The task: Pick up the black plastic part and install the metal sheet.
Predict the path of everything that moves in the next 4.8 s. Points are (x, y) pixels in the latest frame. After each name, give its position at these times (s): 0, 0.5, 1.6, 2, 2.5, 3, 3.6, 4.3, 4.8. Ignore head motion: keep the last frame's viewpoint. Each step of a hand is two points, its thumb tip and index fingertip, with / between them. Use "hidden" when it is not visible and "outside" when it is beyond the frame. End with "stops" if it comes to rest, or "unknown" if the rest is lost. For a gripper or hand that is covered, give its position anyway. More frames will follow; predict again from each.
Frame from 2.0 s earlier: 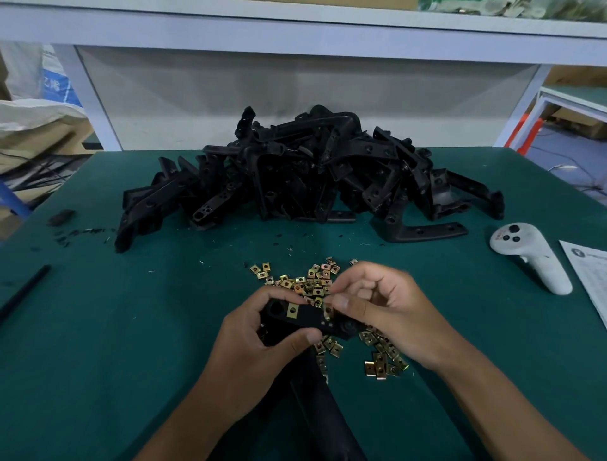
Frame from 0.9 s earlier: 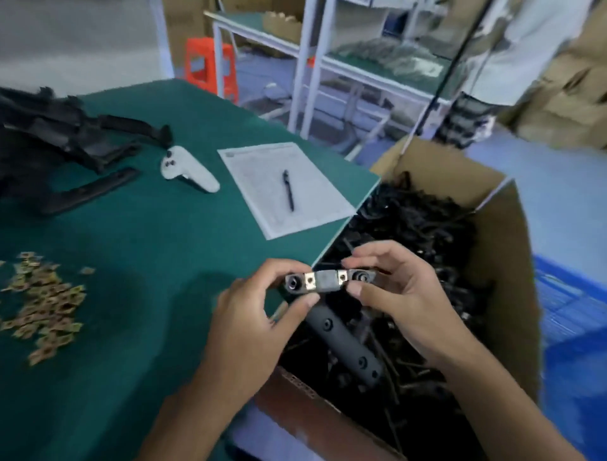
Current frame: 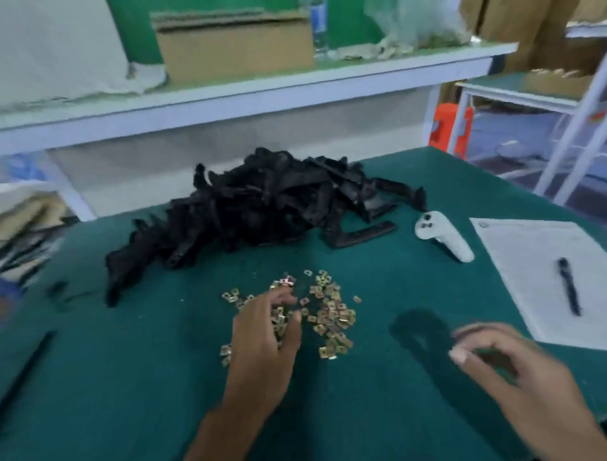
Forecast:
black plastic bracket: (351, 238) (351, 230) (229, 335) (235, 332) (246, 339) (253, 341) (254, 352) stops
brass metal clip: hidden hidden hidden (273, 278) (276, 270) (274, 272) (262, 298) stops
left hand: (297, 311)/(294, 297) (231, 303)/(227, 298) (198, 294)/(208, 293) (221, 301)/(226, 296) (239, 306)/(239, 304) (245, 307)/(249, 290) (254, 314)/(249, 301) stops
right hand: (448, 360)/(450, 356) (311, 229)/(338, 208) (262, 313)/(254, 306) (270, 282)/(271, 282) (276, 276)/(275, 276) (272, 278)/(261, 275) (265, 291)/(255, 294) (264, 286)/(263, 293) (263, 288)/(260, 295)

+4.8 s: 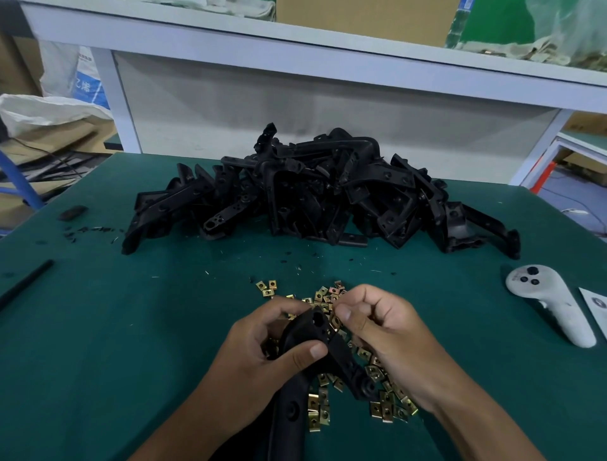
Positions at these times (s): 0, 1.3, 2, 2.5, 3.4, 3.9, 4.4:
black plastic bracket: (294, 390) (301, 376) (312, 380) (305, 386) (308, 393) stops
brass metal clip: (334, 318) (312, 310) (309, 315) (299, 318) (296, 329) (294, 326) (298, 331)
brass metal clip: hidden hidden hidden (352, 300) (333, 320) (334, 317) (333, 322)
left hand: (325, 341)/(318, 315) (309, 324)/(312, 304) (312, 329)/(312, 310) (323, 347)/(313, 296) (325, 354)/(315, 324) (322, 350)/(314, 321) (326, 355)/(317, 326)
right hand: (337, 306)/(332, 314) (352, 305)/(340, 294) (356, 295)/(344, 293) (353, 309)/(344, 278) (334, 315)/(326, 310) (335, 310)/(331, 312) (333, 313)/(327, 319)

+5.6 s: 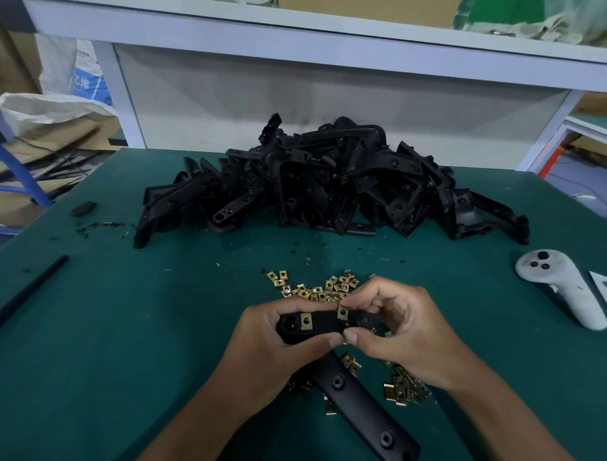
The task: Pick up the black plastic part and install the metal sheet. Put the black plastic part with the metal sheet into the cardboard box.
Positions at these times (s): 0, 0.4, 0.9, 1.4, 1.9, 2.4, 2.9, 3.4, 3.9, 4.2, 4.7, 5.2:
black plastic bracket: (332, 375) (334, 381) (329, 376) (336, 370) outside hidden hidden hidden hidden hidden hidden hidden
black plastic bracket: (389, 162) (389, 162) (389, 162) (389, 162) (389, 162) (389, 162) (389, 162) (389, 162) (403, 136) (333, 294) (282, 324) (296, 344)
brass metal clip: (306, 321) (310, 325) (309, 316) (306, 313) (544, 388) hidden hidden hidden hidden hidden hidden hidden
brass metal clip: (342, 313) (345, 321) (346, 317) (342, 312) outside hidden hidden hidden hidden hidden hidden hidden
left hand: (341, 334)/(338, 304) (344, 343)/(338, 315) (344, 336)/(334, 306) (338, 331)/(328, 298) (574, 429)/(559, 380) unknown
right hand: (345, 332)/(343, 307) (337, 316)/(342, 319) (347, 324)/(343, 312) (340, 328)/(336, 300) (600, 428)/(606, 383) unknown

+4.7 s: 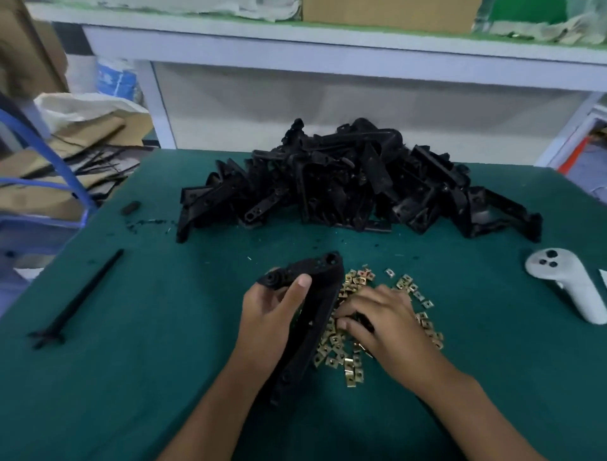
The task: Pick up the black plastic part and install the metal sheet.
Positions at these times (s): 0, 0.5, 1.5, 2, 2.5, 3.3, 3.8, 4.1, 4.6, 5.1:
black plastic bracket: (313, 314) (323, 330) (348, 357) (342, 364) (341, 365) (338, 362) (335, 334) (336, 340) (335, 353) (337, 358)
brass metal clip: hidden hidden (371, 282) (356, 302) (355, 301) (350, 313) (329, 292) (329, 297) (329, 307) (332, 310)
brass metal clip: hidden hidden hidden hidden hidden hidden hidden hidden (372, 291) (361, 299)
left hand: (308, 277)/(322, 292) (329, 296)/(329, 285) (353, 323)/(346, 319) (359, 330)/(354, 327) (359, 329)/(352, 325) (354, 322)/(351, 299) (336, 305)/(334, 291) (340, 310)/(333, 284) (357, 333)/(336, 288) (361, 331)/(340, 289)
right hand: (336, 322)/(335, 317) (360, 281)/(358, 282) (369, 284)/(360, 270) (358, 297)/(355, 294) (358, 296)/(356, 294) (356, 303)/(347, 305) (360, 311)/(371, 314) (366, 297)/(365, 294) (374, 287)/(361, 280) (367, 296)/(356, 288)

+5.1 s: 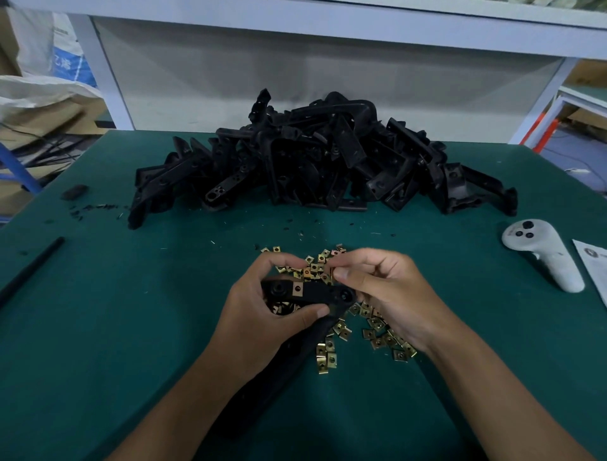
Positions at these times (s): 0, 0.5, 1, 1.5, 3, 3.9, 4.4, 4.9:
black plastic bracket: (303, 340) (301, 341) (298, 327) (300, 322) (304, 322) (407, 318) (380, 333) (380, 341)
brass metal clip: (298, 288) (298, 290) (287, 277) (288, 273) (280, 274) (352, 316) (322, 338) (319, 353)
brass metal clip: (331, 275) (326, 279) (323, 274) (324, 271) (316, 260) (300, 313) (313, 302) (313, 308)
left hand: (330, 308)/(306, 264) (329, 310)/(308, 267) (317, 294)/(296, 265) (314, 288)/(291, 270) (314, 287)/(284, 270) (308, 301)/(306, 319) (317, 294)/(312, 310) (319, 302)/(312, 316)
right hand: (336, 271)/(325, 263) (332, 278)/(323, 270) (319, 294)/(314, 261) (321, 289)/(318, 259) (311, 281)/(307, 259) (353, 265)/(337, 262) (349, 282)/(329, 269) (333, 289)/(325, 277)

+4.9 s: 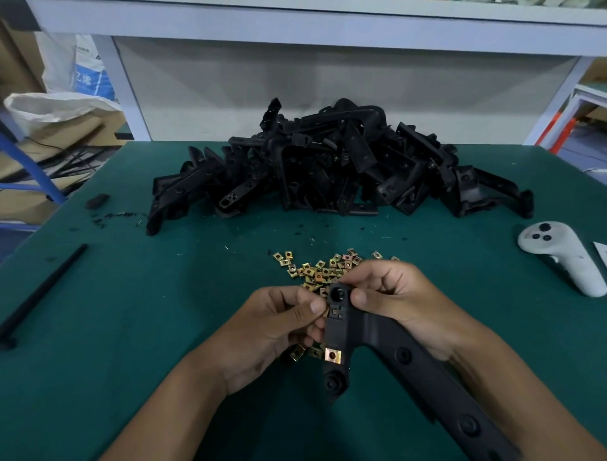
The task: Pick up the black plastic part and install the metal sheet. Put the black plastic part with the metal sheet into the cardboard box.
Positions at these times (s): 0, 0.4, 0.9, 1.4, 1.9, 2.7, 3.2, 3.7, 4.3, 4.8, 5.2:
black plastic bracket: (394, 344) (382, 344) (370, 318) (445, 352) hidden hidden hidden hidden hidden hidden hidden
black plastic bracket: (420, 141) (420, 141) (420, 141) (420, 141) (420, 141) (420, 141) (425, 142) (435, 163) (263, 301) (296, 326) (315, 343)
brass metal clip: (333, 355) (324, 355) (318, 286) (421, 286) hidden hidden hidden hidden hidden hidden hidden
brass metal clip: (326, 311) (330, 316) (343, 259) (487, 289) hidden hidden hidden hidden hidden hidden hidden
left hand: (332, 306)/(325, 319) (336, 304)/(329, 321) (320, 287)/(326, 265) (419, 322)/(415, 270) unknown
right hand: (346, 293)/(338, 281) (333, 295)/(327, 281) (365, 257)/(356, 248) (492, 315)/(490, 269) unknown

